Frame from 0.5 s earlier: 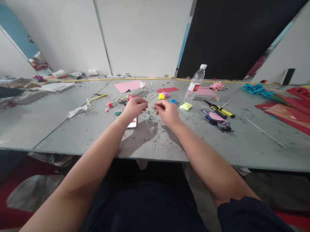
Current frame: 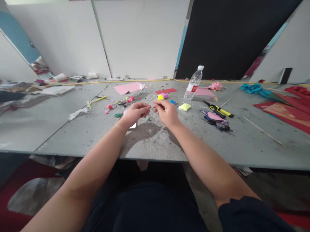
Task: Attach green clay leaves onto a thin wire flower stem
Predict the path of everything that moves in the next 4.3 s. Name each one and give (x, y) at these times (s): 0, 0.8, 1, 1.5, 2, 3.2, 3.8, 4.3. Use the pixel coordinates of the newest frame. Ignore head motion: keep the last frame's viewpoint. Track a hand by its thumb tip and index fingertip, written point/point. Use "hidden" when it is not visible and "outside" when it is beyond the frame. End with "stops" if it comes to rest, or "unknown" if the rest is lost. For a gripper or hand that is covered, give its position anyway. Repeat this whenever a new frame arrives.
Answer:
thin wire stem: (153, 103) (152, 109) stops
right hand: (154, 104)/(152, 104) (152, 106)/(153, 110) (153, 105)/(153, 108) (149, 107)/(153, 111) (150, 108)/(148, 110) (151, 110)/(149, 111) stops

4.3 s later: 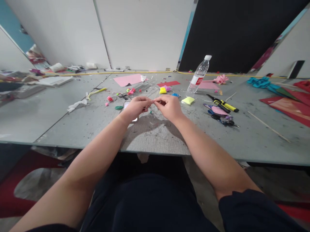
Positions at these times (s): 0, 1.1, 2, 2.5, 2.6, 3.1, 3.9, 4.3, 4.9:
green clay lump: (119, 108) hidden (122, 93) (124, 96) (124, 95) (121, 95) (119, 94) hidden hidden
left hand: (155, 102)/(150, 106) (120, 108)/(120, 107) (122, 92)/(122, 93) (124, 97)/(123, 92) (124, 94)/(123, 92) (122, 91)/(120, 88) (117, 91)/(117, 91) (121, 93)/(121, 94) (123, 102)/(120, 102)

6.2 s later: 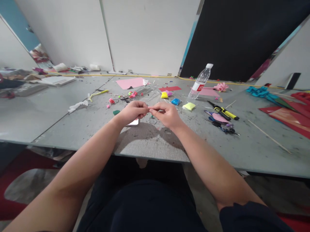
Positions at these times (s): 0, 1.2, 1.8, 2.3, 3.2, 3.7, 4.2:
green clay lump: (116, 112) (116, 112) (116, 112) (116, 112) hidden hidden (149, 107)
thin wire stem: (149, 108) (149, 112) (150, 114) (151, 109) (156, 107) (156, 107) (153, 109)
left hand: (150, 111)/(145, 113) (149, 114)/(144, 116) (149, 115)/(145, 116) (148, 111)/(144, 113) (140, 107)/(138, 108) (120, 114)/(121, 110) (148, 110)/(150, 108)
right hand: (149, 110)/(147, 110) (147, 114)/(149, 113) (146, 116)/(151, 113) (149, 109)/(151, 108) (156, 107)/(157, 109) (155, 106)/(157, 111) (149, 109)/(153, 110)

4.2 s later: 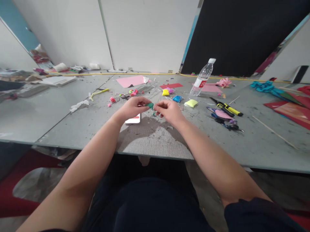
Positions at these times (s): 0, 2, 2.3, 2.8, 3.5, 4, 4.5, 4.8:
left hand: (149, 108)/(151, 106) (126, 110)/(124, 108) (131, 103)/(131, 103) (135, 104)/(135, 105) (135, 103)/(134, 105) (135, 103)/(135, 105) (126, 112)/(123, 109) (121, 111)/(121, 109)
right hand: (150, 107)/(155, 107) (155, 105)/(158, 108) (159, 105)/(157, 106) (148, 129)/(150, 130) (148, 127)/(155, 127) (149, 121)/(156, 123) stops

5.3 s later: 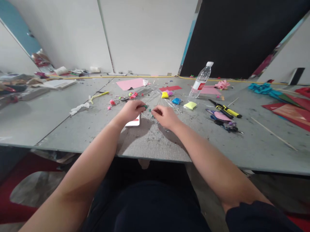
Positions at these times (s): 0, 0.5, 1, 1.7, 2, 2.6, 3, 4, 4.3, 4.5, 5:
green clay lump: (145, 107) (151, 109) (145, 105) hidden hidden (116, 113) stops
left hand: (143, 109)/(145, 110) (150, 112)/(148, 115) (146, 106)/(143, 110) (115, 111)/(116, 112) unknown
right hand: (152, 113)/(152, 116) (152, 112)/(152, 113) (160, 107)/(162, 111) (154, 108)/(156, 112) (156, 107)/(155, 110) (150, 109)/(147, 109) (147, 111)/(146, 115) (147, 112)/(143, 114) (147, 112)/(146, 115) stops

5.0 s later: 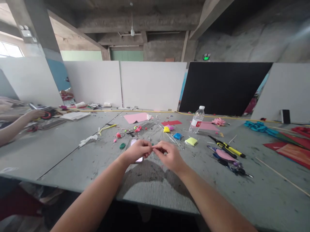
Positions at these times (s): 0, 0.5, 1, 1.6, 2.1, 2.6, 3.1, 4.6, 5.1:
thin wire stem: (153, 148) (155, 147) (156, 149) (157, 152) (159, 144) (160, 144) (162, 140) (159, 139) (159, 139)
left hand: (152, 151)/(150, 153) (155, 152)/(151, 153) (156, 153)/(152, 153) (154, 156)/(153, 156) (155, 155)/(152, 156) (153, 166)/(154, 165) (156, 152)/(156, 153) (159, 139)/(158, 141) (159, 138)/(157, 140)
right hand: (154, 149)/(152, 151) (157, 150)/(154, 151) (154, 151)/(156, 150) (155, 155)/(157, 152) (161, 144)/(161, 147) (159, 143)/(160, 145) (164, 142)/(162, 141) (159, 139)/(158, 138) (158, 139)/(157, 139)

